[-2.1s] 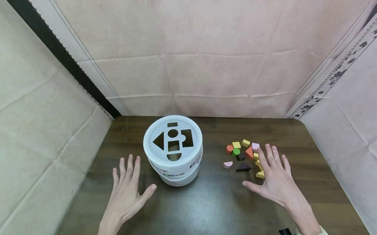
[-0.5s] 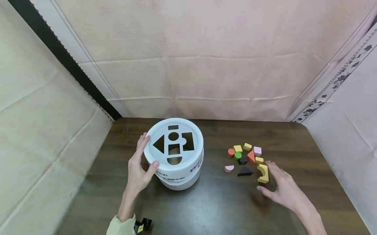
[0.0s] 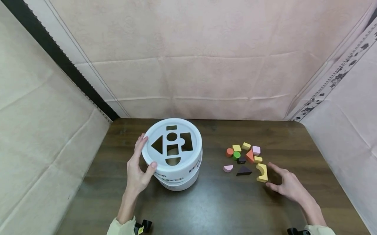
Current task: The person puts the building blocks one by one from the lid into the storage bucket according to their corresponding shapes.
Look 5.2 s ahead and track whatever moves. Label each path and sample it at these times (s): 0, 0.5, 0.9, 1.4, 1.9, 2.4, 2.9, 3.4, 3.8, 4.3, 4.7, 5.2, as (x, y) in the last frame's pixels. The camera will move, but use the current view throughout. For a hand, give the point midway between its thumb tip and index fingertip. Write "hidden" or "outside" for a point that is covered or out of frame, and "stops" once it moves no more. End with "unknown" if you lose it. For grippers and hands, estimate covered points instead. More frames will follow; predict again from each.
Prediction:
yellow arch block: (263, 172) (263, 172) (263, 173) (262, 170) (254, 161) (241, 149) (218, 140) (199, 136) (193, 135) (187, 136) (185, 137) (184, 139)
right hand: (265, 174) (263, 173) (263, 173) (263, 172) (256, 163) (243, 151) (221, 143) (202, 139) (195, 137) (190, 138) (188, 139) (188, 140)

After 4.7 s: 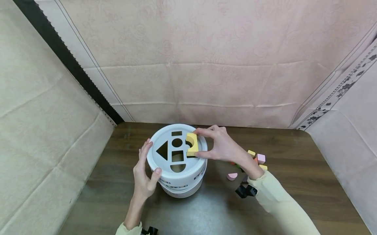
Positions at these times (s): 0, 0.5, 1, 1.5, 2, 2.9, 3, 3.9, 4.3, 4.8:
dark triangular block: (245, 180) (245, 180) (245, 180) (245, 180) (245, 180) (245, 180) (245, 180) (250, 178) (250, 172) (245, 161)
right hand: (194, 145) (193, 146) (197, 144) (241, 139) (257, 164) (250, 180) (249, 180) (248, 180) (248, 175) (243, 162)

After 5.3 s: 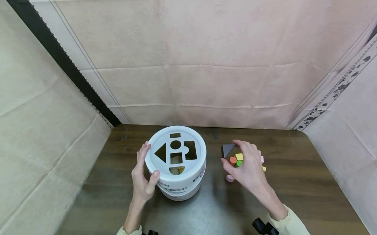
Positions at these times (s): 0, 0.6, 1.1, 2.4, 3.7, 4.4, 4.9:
dark triangular block: (227, 150) (195, 147) (175, 147) hidden hidden hidden hidden
right hand: (226, 152) (195, 148) (175, 149) (185, 140) (235, 175) (232, 179) (230, 180)

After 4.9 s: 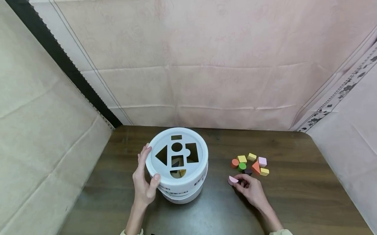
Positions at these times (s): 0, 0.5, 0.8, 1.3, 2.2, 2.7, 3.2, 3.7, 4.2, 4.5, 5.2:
pink semicircle block: (233, 180) (232, 171) (229, 163) (220, 157) (193, 163) (182, 170) (176, 173) (176, 175) hidden hidden hidden
right hand: (233, 183) (232, 174) (231, 166) (222, 160) (194, 165) (182, 171) (176, 174) (177, 173) (201, 160) (234, 157) (266, 167)

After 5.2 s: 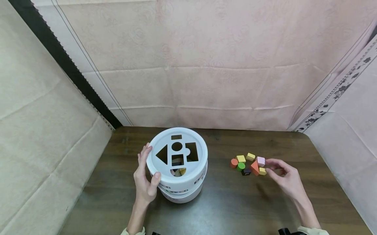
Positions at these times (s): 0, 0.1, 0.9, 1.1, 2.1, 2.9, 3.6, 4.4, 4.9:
small yellow rectangular block: (262, 171) (262, 171) (262, 171) (263, 171) (263, 171) (259, 161) (238, 147) (205, 134) (186, 132)
right hand: (264, 166) (266, 167) (266, 171) (265, 171) (266, 172) (263, 162) (243, 148) (211, 134) (193, 132)

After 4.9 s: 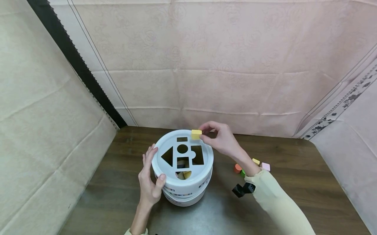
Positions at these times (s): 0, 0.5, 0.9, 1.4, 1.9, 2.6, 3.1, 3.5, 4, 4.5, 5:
small yellow rectangular block: (196, 134) (185, 135) (182, 137) hidden hidden hidden hidden hidden hidden hidden hidden
right hand: (199, 135) (187, 135) (183, 136) (199, 133) (245, 142) (268, 161) (270, 165) (269, 168) (267, 169) (268, 169) (269, 165)

